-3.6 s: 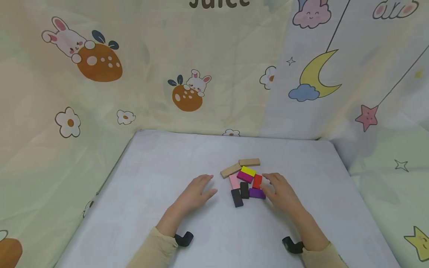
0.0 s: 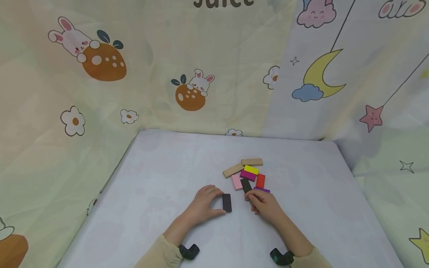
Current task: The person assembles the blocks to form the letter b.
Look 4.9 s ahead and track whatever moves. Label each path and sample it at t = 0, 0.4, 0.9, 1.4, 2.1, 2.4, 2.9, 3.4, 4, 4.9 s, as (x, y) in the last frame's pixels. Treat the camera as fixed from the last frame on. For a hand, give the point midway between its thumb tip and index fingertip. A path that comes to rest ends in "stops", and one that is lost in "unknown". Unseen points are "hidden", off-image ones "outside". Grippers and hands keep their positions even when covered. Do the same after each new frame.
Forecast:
pink block: (237, 182) (237, 182) (237, 182) (237, 182) (233, 182) (233, 182) (233, 183) (228, 184) (227, 186) (226, 187)
black block: (246, 185) (246, 185) (247, 181) (246, 180) (241, 172) stops
right hand: (248, 199) (246, 200) (248, 194) (244, 194) (238, 184) (237, 183) (235, 185) (231, 185) stops

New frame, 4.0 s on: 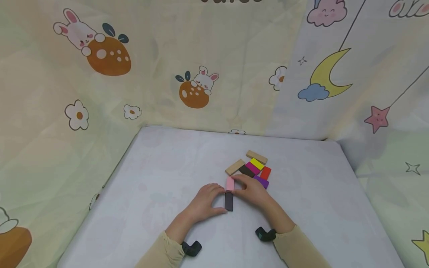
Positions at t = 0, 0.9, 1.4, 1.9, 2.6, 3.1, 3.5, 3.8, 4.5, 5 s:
plain wooden block: (257, 156) (257, 156) (257, 156) (257, 156) (257, 156) (261, 151) (265, 150) stops
black block: (247, 170) (247, 170) (247, 170) (247, 170) (248, 168) (254, 164) stops
magenta block: (253, 168) (253, 168) (253, 168) (253, 168) (253, 168) (258, 161) stops
yellow block: (257, 164) (257, 164) (257, 164) (257, 164) (257, 164) (262, 157) stops
right hand: (232, 186) (233, 186) (234, 185) (233, 185) (242, 176) (245, 171) (240, 168) (239, 166) stops

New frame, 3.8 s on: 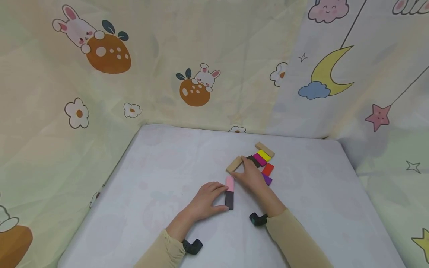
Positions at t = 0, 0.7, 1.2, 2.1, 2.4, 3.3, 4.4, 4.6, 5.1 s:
right hand: (239, 166) (239, 165) (238, 164) (233, 167) (233, 168) (234, 168) (278, 152) stops

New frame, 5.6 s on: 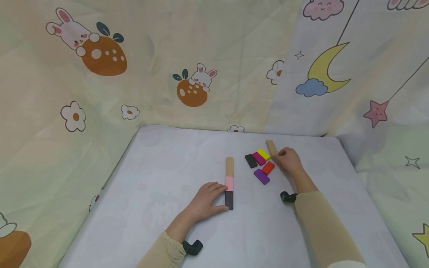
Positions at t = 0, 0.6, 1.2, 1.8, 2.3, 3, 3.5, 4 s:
plain wooden block: (271, 148) (271, 148) (270, 149) (270, 148) (273, 146) (245, 141) (229, 144) (233, 146)
right hand: (279, 156) (278, 152) (277, 147) (274, 147) (277, 146) (248, 142) (232, 144) (236, 146)

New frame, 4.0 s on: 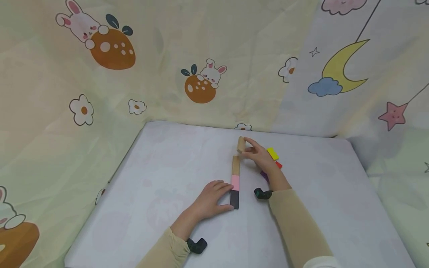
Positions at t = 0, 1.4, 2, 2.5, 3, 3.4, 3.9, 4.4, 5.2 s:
purple block: (263, 175) (263, 175) (263, 175) (263, 175) (263, 175) (263, 175) (272, 178) stops
right hand: (244, 145) (239, 147) (239, 146) (239, 146) (241, 147) (254, 162) (272, 176) (273, 181) (274, 182)

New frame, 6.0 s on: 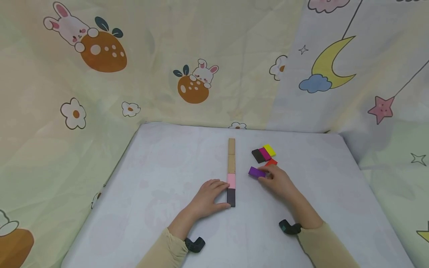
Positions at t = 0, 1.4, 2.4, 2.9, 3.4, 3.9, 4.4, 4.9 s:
purple block: (257, 173) (244, 160) stops
right hand: (260, 175) (247, 161) (246, 160) unknown

